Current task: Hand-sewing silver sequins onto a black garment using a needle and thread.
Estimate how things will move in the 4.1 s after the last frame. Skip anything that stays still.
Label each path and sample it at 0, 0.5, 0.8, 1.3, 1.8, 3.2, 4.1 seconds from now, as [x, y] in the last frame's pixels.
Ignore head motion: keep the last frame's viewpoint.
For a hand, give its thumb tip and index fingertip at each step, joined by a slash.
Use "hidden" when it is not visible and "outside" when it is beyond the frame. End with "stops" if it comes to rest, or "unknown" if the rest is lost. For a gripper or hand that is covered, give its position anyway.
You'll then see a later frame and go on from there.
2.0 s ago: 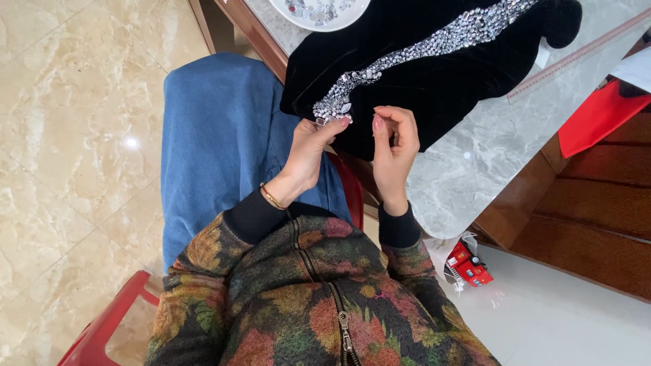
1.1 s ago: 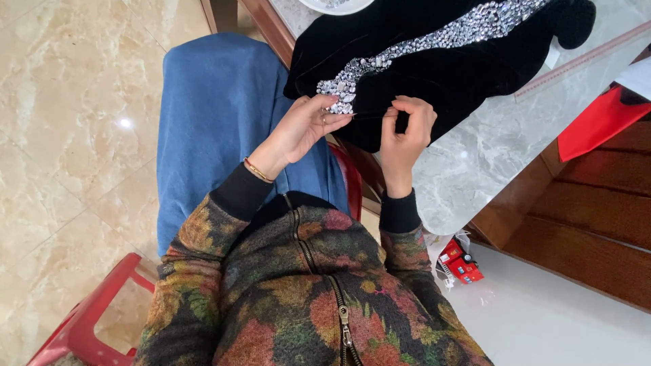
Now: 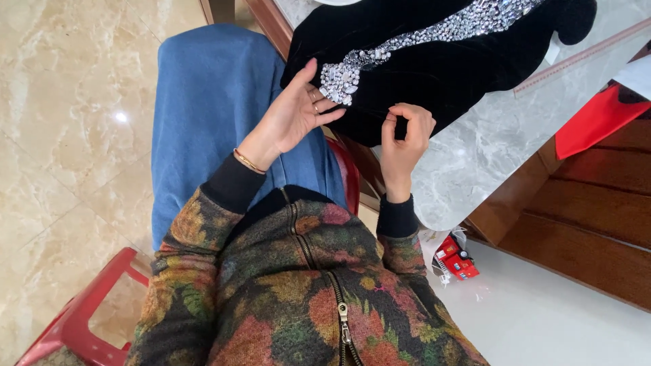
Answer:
sewing needle with black thread: [390, 110] [385, 114] [384, 114] [383, 115] [376, 118] [385, 121] hidden
left hand: [313, 66]/[336, 71] [314, 85]/[305, 86] [313, 85]/[301, 91] [306, 87]/[300, 96] [300, 93]/[296, 90] [337, 110]/[330, 107] [347, 120]/[337, 105]
right hand: [396, 115]/[389, 114] [394, 114]/[388, 114] [392, 115]/[386, 114] [391, 116]/[385, 115] [384, 120]/[378, 119] [392, 122]/[387, 120] [393, 131]/[381, 127]

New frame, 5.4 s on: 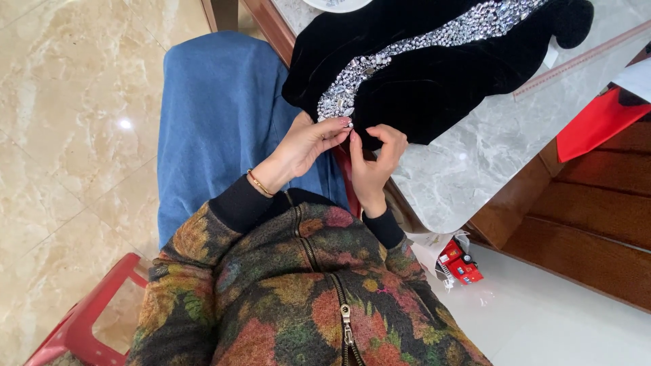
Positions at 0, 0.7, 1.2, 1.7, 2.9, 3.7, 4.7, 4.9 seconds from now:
sewing needle with black thread: [353, 128] [358, 128] [358, 130] [358, 131] [355, 129] [343, 119] [507, 20] [398, 8]
left hand: [348, 121]/[338, 114] [349, 121]/[342, 117] [348, 122]/[339, 115] [348, 121]/[339, 114] [350, 121]/[341, 117] [351, 124]/[342, 106] [341, 119]/[334, 111] [340, 104]/[331, 102]
right hand: [357, 129]/[367, 128] [361, 126]/[364, 129] [363, 132]/[363, 136] [364, 132]/[363, 137] [358, 130]/[359, 135] [346, 114]/[346, 117] [494, 18]/[494, 21] [402, 11]/[400, 6]

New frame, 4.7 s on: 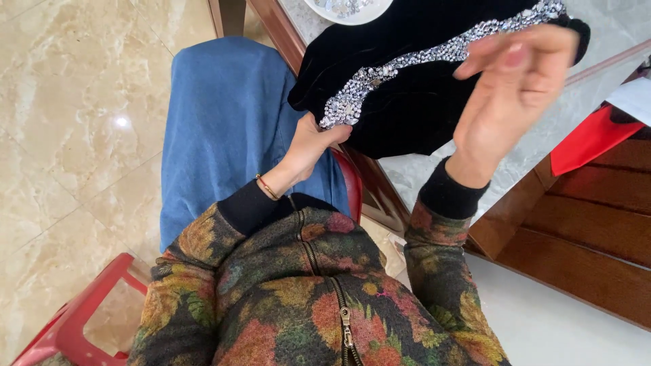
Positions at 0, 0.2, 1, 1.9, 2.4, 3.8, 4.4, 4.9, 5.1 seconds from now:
sewing needle with black thread: [521, 43] [412, 24] hidden hidden hidden [360, 102] stops
left hand: [349, 127]/[343, 119] [350, 113]/[339, 110] [346, 96]/[343, 105] [344, 99]/[350, 100] [345, 98]/[348, 100] [357, 99]/[348, 111] [358, 106]/[351, 101] stops
right hand: [509, 40]/[508, 42] [416, 27]/[414, 22] [362, 26]/[360, 6] [358, 24]/[358, 5] [362, 24]/[362, 13] [366, 99]/[364, 98] [365, 111]/[356, 101] [366, 105]/[365, 100] [362, 107]/[363, 101]

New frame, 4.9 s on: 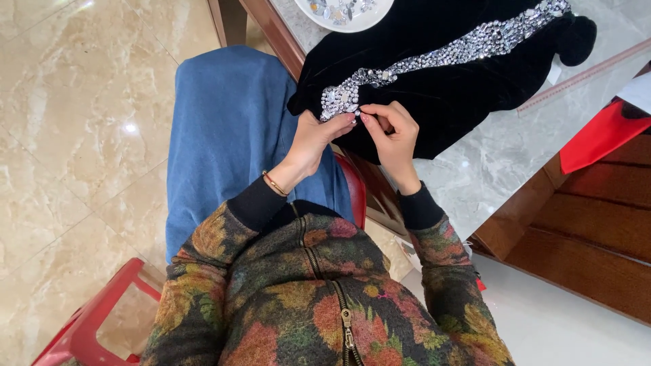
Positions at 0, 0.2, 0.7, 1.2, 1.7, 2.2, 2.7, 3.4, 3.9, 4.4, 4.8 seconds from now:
sewing needle with black thread: [359, 112] [357, 113] [355, 114] [376, 102] [378, 102] [388, 102] [359, 127] stops
left hand: [357, 114]/[351, 109] [358, 115]/[352, 109] [355, 115]/[349, 108] [354, 115]/[347, 109] [344, 98]/[341, 108] [348, 105]/[341, 109] [355, 104]/[340, 109] [358, 110]/[338, 110] [360, 110]/[342, 115] [359, 108]/[352, 117] [361, 111]/[349, 118]
right hand: [363, 113]/[362, 108] [359, 115]/[360, 109] [357, 116]/[357, 110] [380, 105]/[376, 99] [381, 103]/[377, 98] [392, 110]/[391, 97] [361, 130]/[362, 123] [358, 127]/[358, 125] [360, 126]/[362, 121] [363, 126]/[360, 115] [365, 125]/[364, 112]

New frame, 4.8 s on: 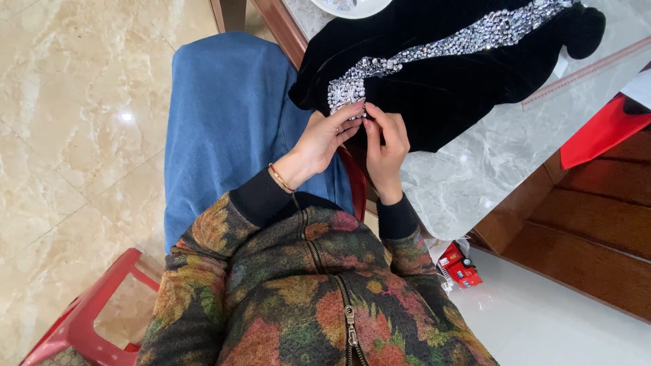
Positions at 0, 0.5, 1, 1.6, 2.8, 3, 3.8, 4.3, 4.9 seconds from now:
sewing needle with black thread: [364, 116] [364, 117] [366, 116] [367, 112] [577, 96] [588, 110] [633, 127] [650, 145] [359, 127]
left hand: [365, 103]/[352, 109] [365, 106]/[353, 113] [372, 111]/[360, 114] [370, 118]/[359, 111] [363, 118]/[361, 116] [358, 115]/[363, 116] [368, 105]/[375, 89] [337, 106]/[340, 106] [351, 110]/[349, 106]
right hand: [369, 117]/[369, 103] [368, 117]/[368, 103] [368, 118]/[368, 103] [368, 108]/[368, 111] [566, 96]/[562, 97] [575, 112]/[570, 107] [619, 133]/[615, 123] [622, 140]/[617, 138] [360, 129]/[367, 122]

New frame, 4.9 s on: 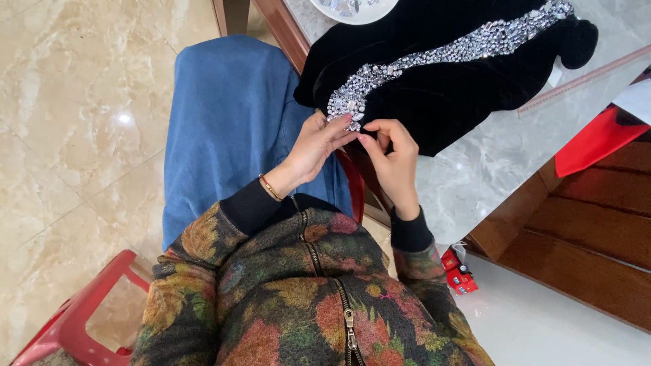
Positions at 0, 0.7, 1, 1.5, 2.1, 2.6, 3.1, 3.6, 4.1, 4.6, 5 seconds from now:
black velvet garment with silver sequin band: [431, 69] [432, 69] [432, 69] [430, 69] [429, 68] [430, 68] [471, 97] [466, 76] [448, 68] [457, 69] [448, 69]
left hand: [352, 114]/[350, 111] [357, 120]/[352, 116] [360, 123]/[352, 118] [363, 129]/[355, 120] [363, 127]/[353, 120] [363, 128]/[354, 122] [388, 131]/[382, 120] [374, 132]/[360, 126] [354, 132]/[345, 125] [363, 125]/[353, 120] [361, 123]/[351, 117]
right hand: [361, 133]/[368, 127] [361, 129]/[367, 125] [365, 130]/[365, 126] [367, 130]/[364, 124] [373, 128]/[370, 125] [381, 136]/[384, 124] [396, 125]/[400, 111] [419, 124]/[422, 113] [424, 123]/[427, 112] [418, 77]/[421, 58] [396, 102]/[398, 84]

